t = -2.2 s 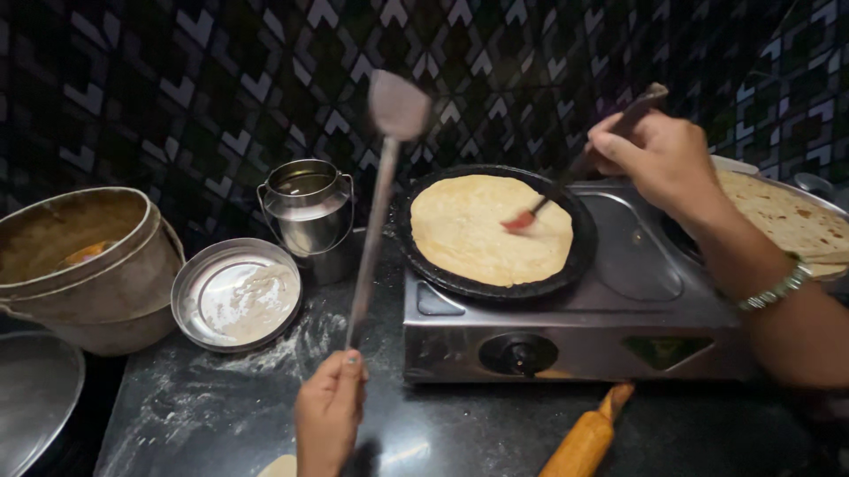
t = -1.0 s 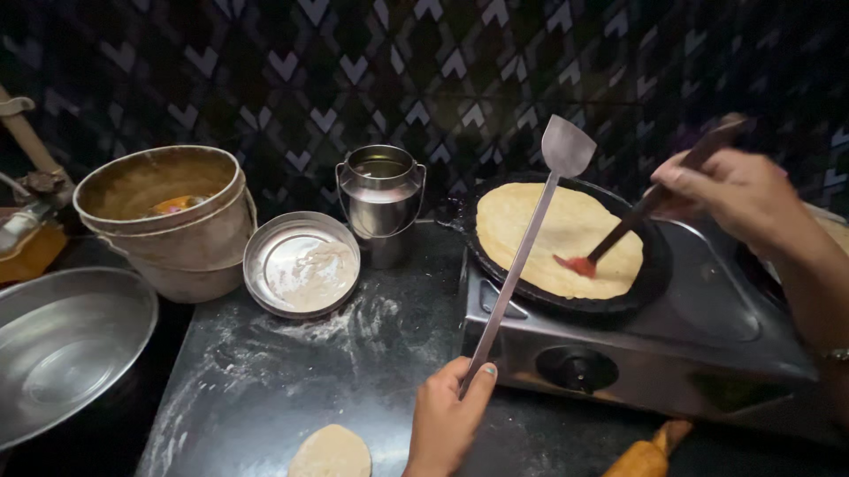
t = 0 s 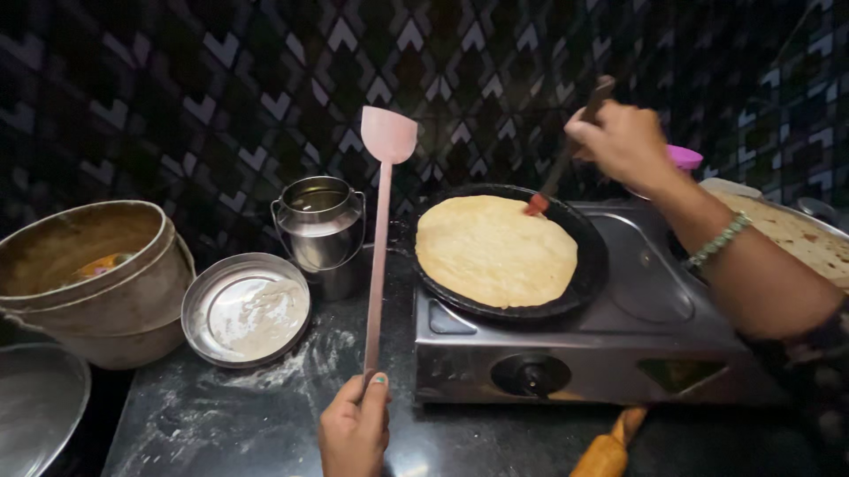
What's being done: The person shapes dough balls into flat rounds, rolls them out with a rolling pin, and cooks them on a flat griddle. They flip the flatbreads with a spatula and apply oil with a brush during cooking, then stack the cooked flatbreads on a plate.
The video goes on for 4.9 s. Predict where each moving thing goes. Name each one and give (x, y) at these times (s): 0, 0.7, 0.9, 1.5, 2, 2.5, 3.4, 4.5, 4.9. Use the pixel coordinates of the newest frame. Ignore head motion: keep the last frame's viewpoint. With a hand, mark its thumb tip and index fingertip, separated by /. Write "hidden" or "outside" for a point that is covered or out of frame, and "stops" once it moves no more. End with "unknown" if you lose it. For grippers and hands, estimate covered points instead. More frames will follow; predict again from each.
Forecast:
long metal spatula: (379, 241) (360, 239) (363, 238) (369, 240) (368, 236) (332, 234) (438, 226) (627, 279) (640, 284)
oil brush with red tip and dark handle: (568, 148) (517, 203) (537, 213) (610, 210) (610, 184) (493, 162) (349, 190) stops
left hand: (379, 380)/(386, 394) (361, 374)/(370, 392) (362, 375)/(370, 395) (366, 377)/(375, 396) (365, 376)/(373, 397) (334, 373)/(351, 394) (422, 376)/(471, 374) (306, 393)/(374, 382) (306, 395)/(376, 381)
right hand: (569, 136)/(572, 138) (524, 175)/(515, 178) (537, 185)/(530, 190) (625, 186)/(620, 190) (611, 160)/(612, 159) (491, 136)/(493, 140) (488, 333)/(462, 317) (727, 338)/(706, 316) (769, 362)/(734, 337)

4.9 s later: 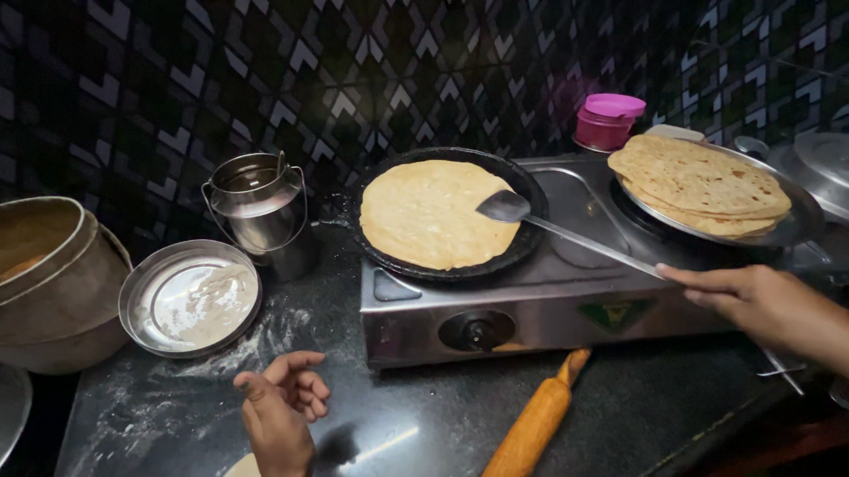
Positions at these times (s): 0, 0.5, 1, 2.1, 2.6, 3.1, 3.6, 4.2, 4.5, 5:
long metal spatula: (577, 238) (601, 259) (467, 232) (563, 265) (599, 244) (596, 250) (602, 253) (536, 216) (517, 174) (494, 214)
round flatbread: (439, 213) (439, 213) (462, 198) (445, 187) (444, 188) (444, 187) (436, 202) (433, 200) (430, 176) (463, 202)
left hand: (233, 379)/(318, 359) (235, 384)/(321, 362) (247, 384)/(329, 368) (252, 388)/(334, 368) (255, 388)/(336, 368) (254, 386)/(336, 369) (255, 385)/(335, 368) (247, 385)/(327, 369) (174, 419)/(278, 369) (155, 437)/(260, 376)
right hand: (692, 299)/(663, 279) (728, 315)/(694, 296) (557, 277)/(538, 258) (674, 331)/(652, 305) (708, 309)/(685, 288) (705, 304)/(685, 285) (712, 305)/(695, 291) (624, 247)/(606, 232) (562, 192)/(542, 183) (576, 243)/(565, 227)

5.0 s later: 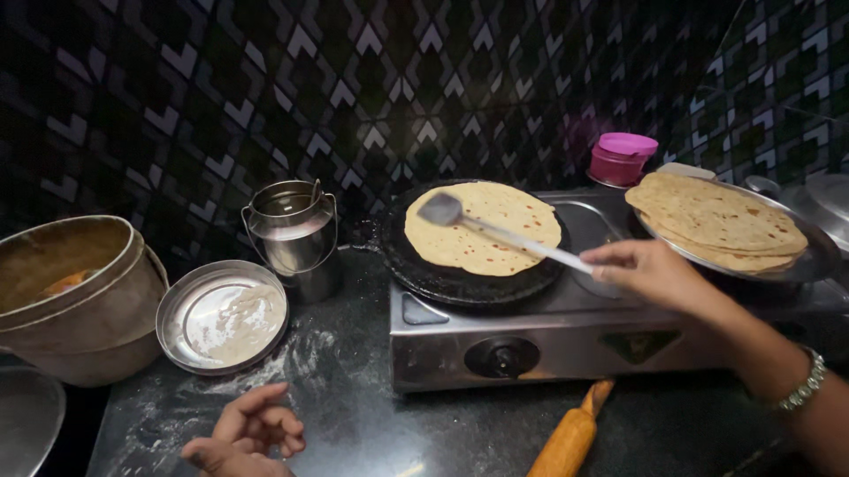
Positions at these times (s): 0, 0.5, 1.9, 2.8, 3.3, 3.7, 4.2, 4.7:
long metal spatula: (515, 240) (526, 278) (525, 225) (588, 256) (535, 235) (483, 254) (626, 288) (648, 284)
round flatbread: (483, 228) (483, 229) (466, 223) (472, 225) (476, 231) (479, 232) (470, 231) (467, 231)
left hand: (181, 449)/(280, 393) (214, 437)/(301, 389) (293, 396)/(352, 390) (314, 391)/(358, 389) (335, 397)/(363, 396) (347, 401)/(373, 402) (402, 425)/(396, 413) (400, 424)/(398, 413)
right hand: (596, 272)/(584, 255) (628, 331)/(612, 310) (601, 272)/(591, 253) (693, 318)/(670, 294) (624, 284)/(606, 266) (569, 300)/(548, 282) (747, 330)/(724, 318) (772, 340)/(745, 323)

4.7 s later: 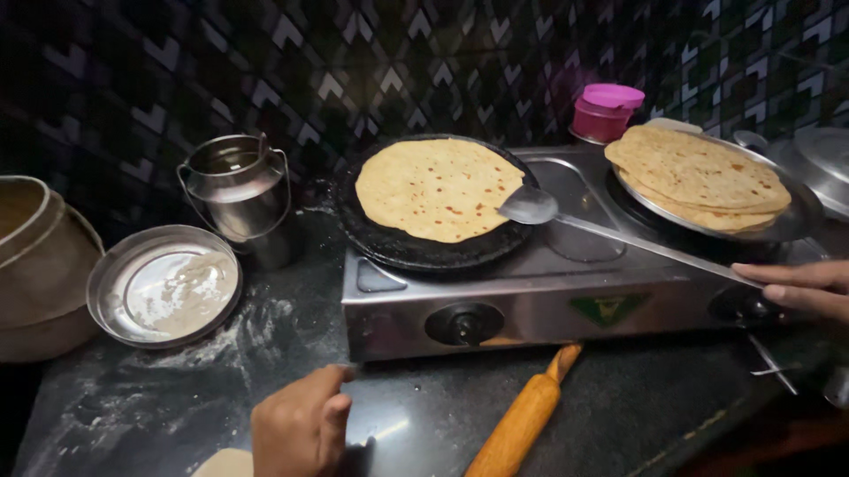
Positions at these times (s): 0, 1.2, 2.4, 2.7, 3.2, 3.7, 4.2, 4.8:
long metal spatula: (626, 240) (531, 200) (446, 201) (457, 210) (480, 190) (496, 196) (507, 191) (530, 185)
left hand: (343, 389)/(350, 377) (325, 375)/(333, 372) (329, 379)/(328, 389) (332, 381)/(327, 390) (330, 377)/(324, 389) (338, 373)/(320, 395) (340, 365)/(319, 393) (343, 364)/(323, 388)
right hand: (748, 294)/(722, 278) (626, 252)/(607, 232) (544, 251)/(531, 228) (555, 269)/(544, 249) (570, 246)/(562, 226) (585, 263)/(578, 241) (588, 256)/(584, 233) (627, 237)/(618, 215)

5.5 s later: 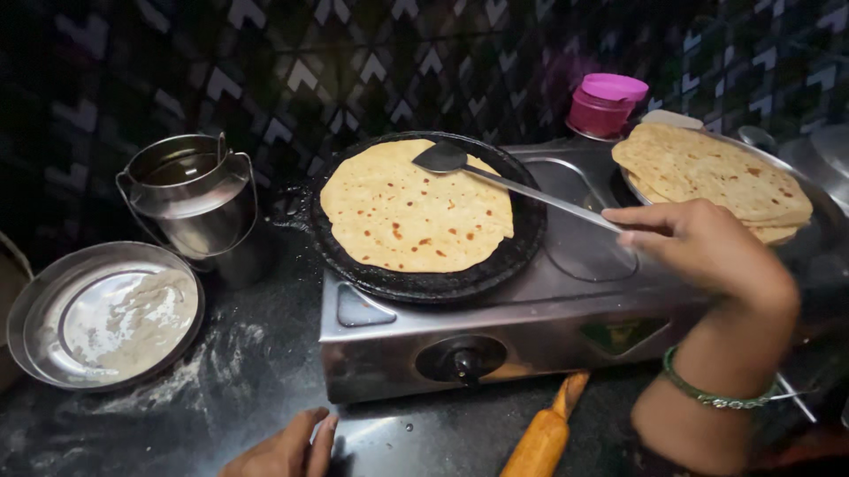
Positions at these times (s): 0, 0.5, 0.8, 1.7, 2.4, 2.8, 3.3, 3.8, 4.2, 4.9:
long metal spatula: (523, 189) (413, 210) (454, 246) (549, 241) (548, 237) (552, 288) (531, 313) (590, 267) (455, 235) (559, 267)
round flatbread: (417, 205) (406, 207) (417, 210) (411, 209) (396, 196) (398, 205) (395, 204) (418, 191) stops
left hand: (333, 417)/(324, 405) (314, 418)/(296, 437) (304, 418)/(281, 445) (337, 424)/(311, 443) (345, 429)/(324, 441) (342, 433)/(319, 451) (332, 429)/(310, 449) (338, 428)/(316, 449) (342, 432)/(316, 456) (364, 426)/(338, 446)
right hand: (624, 244)/(608, 216) (513, 254)/(512, 233) (566, 313)/(559, 284) (648, 324)/(633, 292) (666, 323)/(642, 287) (668, 391)/(647, 343) (673, 423)/(642, 368) (747, 366)/(708, 330) (549, 300)/(533, 271) (671, 347)/(648, 308)

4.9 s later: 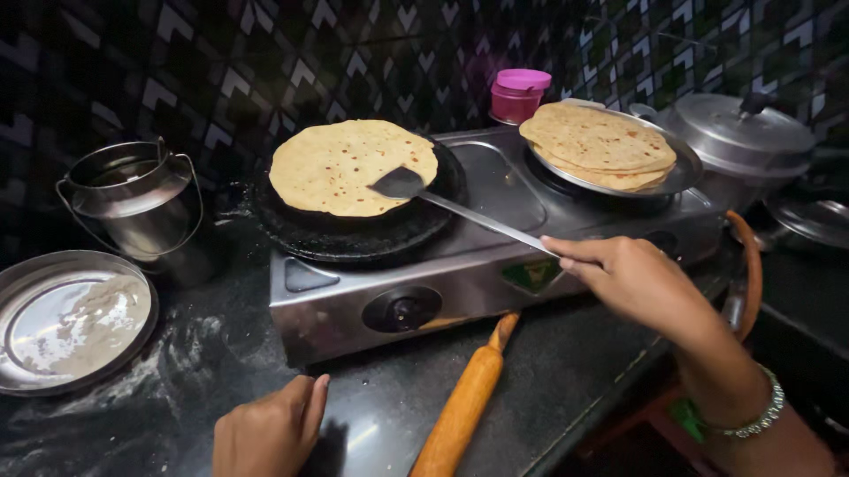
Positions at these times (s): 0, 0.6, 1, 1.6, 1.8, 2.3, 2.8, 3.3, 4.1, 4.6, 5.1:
long metal spatula: (471, 215) (559, 239) (520, 222) (468, 131) (466, 137) (428, 199) (439, 180) (457, 192) (425, 183) (466, 191) (454, 188)
round flatbread: (353, 167) (357, 168) (353, 167) (386, 105) (374, 73) (365, 207) (367, 203) (370, 200) (354, 200) stops
left hand: (321, 381)/(298, 403) (328, 382)/(302, 406) (322, 384)/(296, 411) (292, 379)/(270, 408) (281, 378)/(258, 412) (285, 378)/(263, 407) (331, 389)/(320, 353) (294, 384)/(279, 335) (285, 395)/(284, 340) stops
right hand: (561, 263)/(544, 238) (691, 295)/(669, 269) (630, 266)/(615, 246) (514, 173)/(505, 150) (518, 182)/(512, 152) (516, 235)/(508, 220) (526, 218)/(511, 194) (558, 224)/(544, 189) (526, 209)/(507, 194) (570, 214)/(557, 199) (548, 207)/(537, 188)

